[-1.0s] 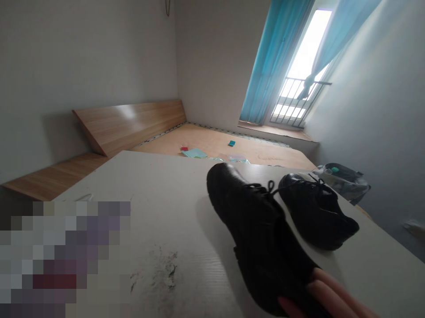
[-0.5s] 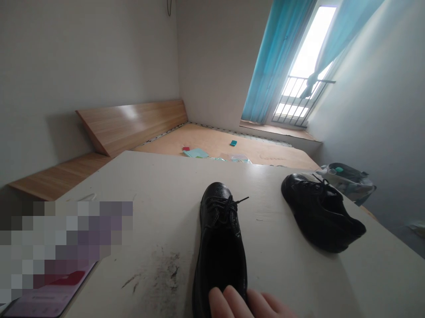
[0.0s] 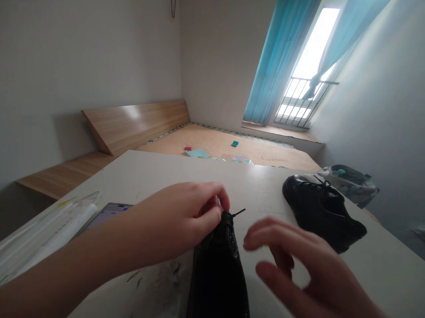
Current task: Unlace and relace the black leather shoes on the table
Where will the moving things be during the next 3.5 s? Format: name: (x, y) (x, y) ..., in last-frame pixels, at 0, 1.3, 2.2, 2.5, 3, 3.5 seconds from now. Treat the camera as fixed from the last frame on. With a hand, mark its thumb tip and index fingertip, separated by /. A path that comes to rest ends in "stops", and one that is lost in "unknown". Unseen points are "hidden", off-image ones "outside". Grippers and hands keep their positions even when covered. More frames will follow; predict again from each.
black leather shoe: (218, 265) (236, 250) (236, 244) (243, 246) (235, 233) (234, 242)
black shoelace: (229, 217) (240, 217) (271, 205) (250, 221) (259, 216) (248, 223)
left hand: (222, 217)/(225, 226) (234, 222)/(231, 231) (229, 235)/(233, 233) (244, 228)/(236, 235) (244, 203)/(226, 226) (239, 217)/(233, 232)
right hand: (249, 240)/(243, 233) (242, 220)/(252, 233) (299, 179)/(299, 204) (248, 222)/(241, 224) (271, 198)/(275, 222) (247, 200)/(246, 217)

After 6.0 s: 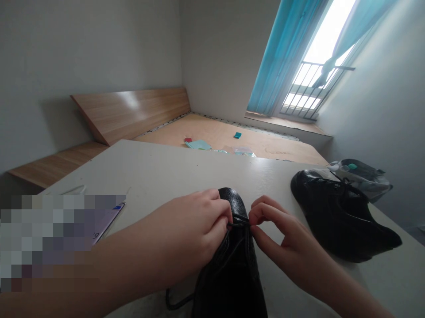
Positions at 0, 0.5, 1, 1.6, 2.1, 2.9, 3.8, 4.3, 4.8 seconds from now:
black shoelace: (239, 226) (261, 200) (250, 214) (270, 202) (192, 249) (251, 194) (263, 166) (261, 217) (270, 194)
left hand: (229, 216)/(228, 233) (248, 165)/(258, 200) (235, 212)/(253, 210) (235, 204)/(240, 220) (208, 159)/(197, 238) (230, 188)/(221, 205) (216, 166)/(212, 196) (214, 215)/(204, 229) (225, 198)/(246, 195)
right hand: (253, 224)/(253, 232) (252, 222)/(257, 231) (269, 203)/(272, 231) (319, 191)/(331, 227) (253, 214)/(252, 226) (274, 211)/(266, 214) (318, 170)/(319, 194) (250, 231)/(265, 246) (294, 184)/(299, 201)

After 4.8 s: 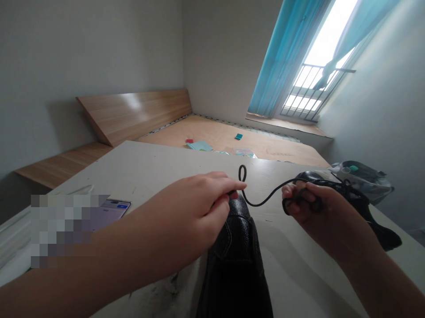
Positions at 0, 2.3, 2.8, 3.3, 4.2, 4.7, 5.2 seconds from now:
black leather shoe: (235, 262) (217, 259) (217, 258) (216, 261) (244, 266) (239, 260) (219, 274)
black shoelace: (272, 194) (281, 229) stops
black insole: hidden hidden hidden hidden (303, 184) (284, 242) (254, 266)
left hand: (231, 197)/(250, 194) (231, 221)/(232, 227) (230, 220)/(231, 226) (228, 220)/(233, 225) (229, 290)/(243, 254) outside/(233, 278) (219, 294)/(217, 269)

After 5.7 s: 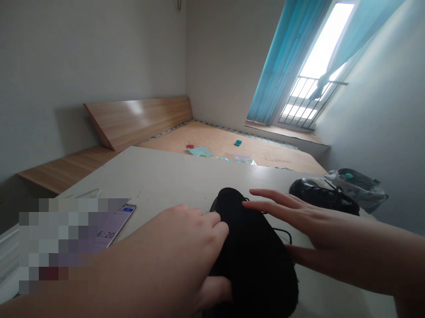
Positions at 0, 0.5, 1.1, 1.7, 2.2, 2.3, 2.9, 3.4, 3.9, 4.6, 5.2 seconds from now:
black leather shoe: (216, 265) (215, 276) (214, 291) (213, 292) (213, 291) (212, 291) (216, 293) (215, 293) (215, 294) stops
black shoelace: (284, 232) (284, 232) (284, 232) (284, 232) (284, 232) (284, 232) (291, 247) (262, 190) (273, 200) (277, 215) (270, 199)
black insole: (256, 252) (252, 262) (245, 259) (243, 250) (244, 255) (244, 259) (249, 254) stops
right hand: (274, 244)/(246, 204) (282, 256)/(240, 264) (276, 296)/(239, 276) (257, 300)/(230, 300) outside (316, 308)/(275, 280) (259, 238)/(240, 209) (261, 171)/(261, 179) (262, 180)/(257, 179) (254, 210)/(251, 205) (260, 176)/(260, 182)

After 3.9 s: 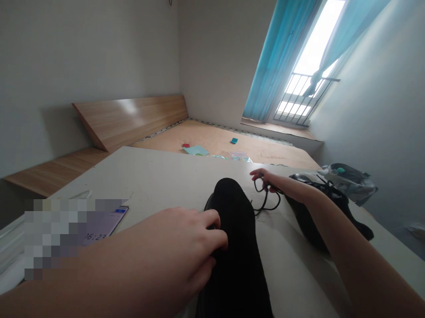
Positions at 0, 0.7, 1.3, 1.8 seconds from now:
black shoelace: (266, 196) (270, 211) (262, 195) (230, 229)
right hand: (255, 177)/(250, 176) (248, 207)/(245, 202) (252, 173)/(252, 179) (238, 223)/(228, 214)

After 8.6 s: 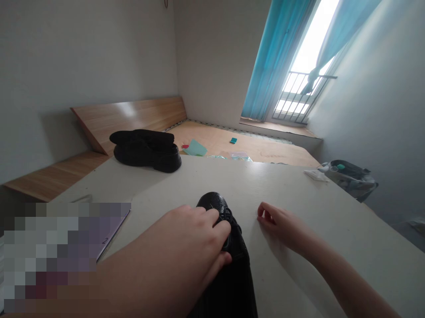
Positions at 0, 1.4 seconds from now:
left hand: (221, 251)/(219, 251) (219, 244)/(231, 244)

